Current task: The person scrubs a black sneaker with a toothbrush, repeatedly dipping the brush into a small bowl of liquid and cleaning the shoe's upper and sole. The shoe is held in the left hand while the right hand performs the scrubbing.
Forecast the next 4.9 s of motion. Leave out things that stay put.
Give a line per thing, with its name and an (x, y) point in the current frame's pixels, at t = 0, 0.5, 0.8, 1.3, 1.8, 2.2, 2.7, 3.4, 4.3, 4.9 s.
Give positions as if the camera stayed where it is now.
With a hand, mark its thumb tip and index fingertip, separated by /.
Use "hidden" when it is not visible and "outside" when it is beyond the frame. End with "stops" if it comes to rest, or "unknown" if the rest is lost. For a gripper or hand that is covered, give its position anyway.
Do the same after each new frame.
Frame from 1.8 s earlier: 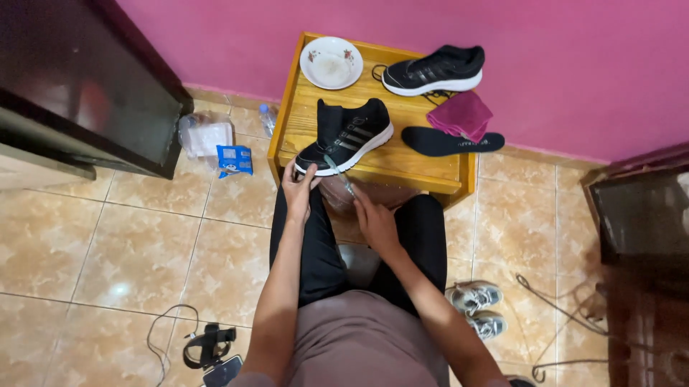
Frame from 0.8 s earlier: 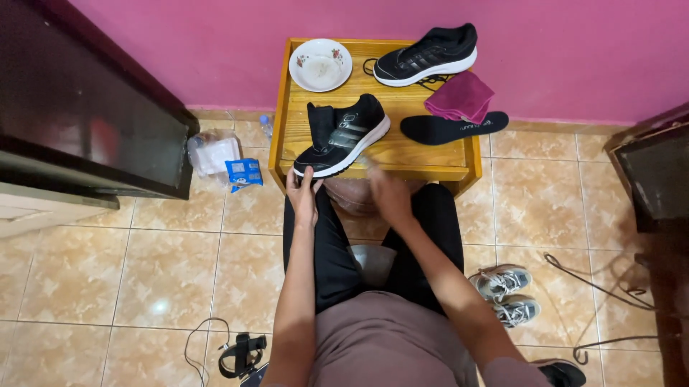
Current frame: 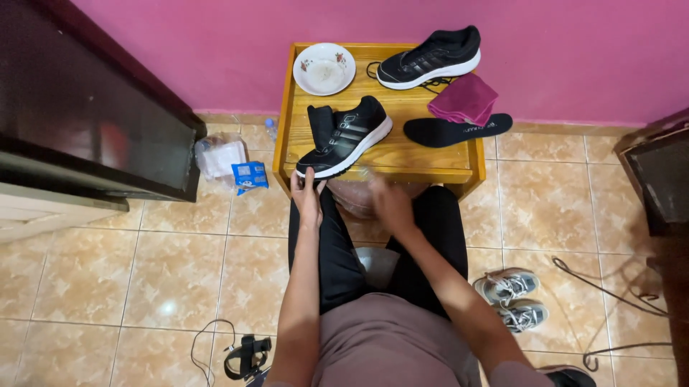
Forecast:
toothbrush: (365, 173) (373, 162) (370, 163) (351, 185) (366, 169) (371, 148) (383, 145) (384, 152) (385, 155) (392, 156)
left hand: (311, 165)/(304, 161) (312, 165)/(305, 160) (312, 166)/(305, 161) (313, 165)/(304, 160) (314, 165)/(305, 160) (314, 167)/(304, 161) (312, 169)/(303, 163) (314, 168)/(306, 162) (315, 166)/(304, 156) (326, 175)/(302, 155)
right hand: (365, 187)/(371, 184) (383, 188)/(380, 168) (384, 190)/(378, 171) (365, 210)/(359, 190) (363, 183)/(369, 174) (376, 169)/(380, 161) (381, 161)/(385, 158) (380, 169)/(386, 155) (385, 179)/(384, 166) (395, 182)/(393, 171)

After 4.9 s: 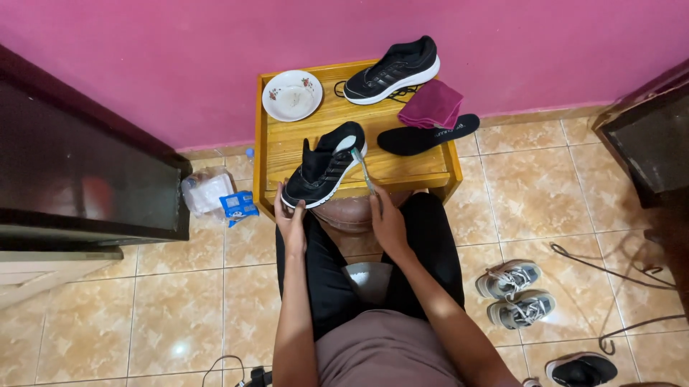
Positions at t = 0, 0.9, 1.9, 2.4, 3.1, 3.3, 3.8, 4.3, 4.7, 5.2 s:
black sneaker with white sole: (324, 167) (322, 163) (340, 162) (335, 168) stops
toothbrush: (364, 172) (424, 143) (397, 180) (391, 179) (391, 179) (391, 177) (388, 181) (375, 182) (366, 190) (371, 189)
left hand: (304, 199)/(278, 182) (359, 155)/(349, 138) (388, 180)/(376, 165) (388, 171)/(376, 155) (385, 173)/(374, 156) (368, 176)/(361, 157) (355, 178)/(352, 157) (351, 180)/(345, 153) stops
right hand: (370, 196)/(368, 186) (429, 176)/(425, 163) (409, 209)/(402, 197) (396, 204)/(393, 191) (395, 200)/(391, 187) (393, 202)/(391, 189) (389, 205)/(390, 188) (377, 205)/(379, 186) (371, 210)/(370, 191) (375, 212)/(375, 203)

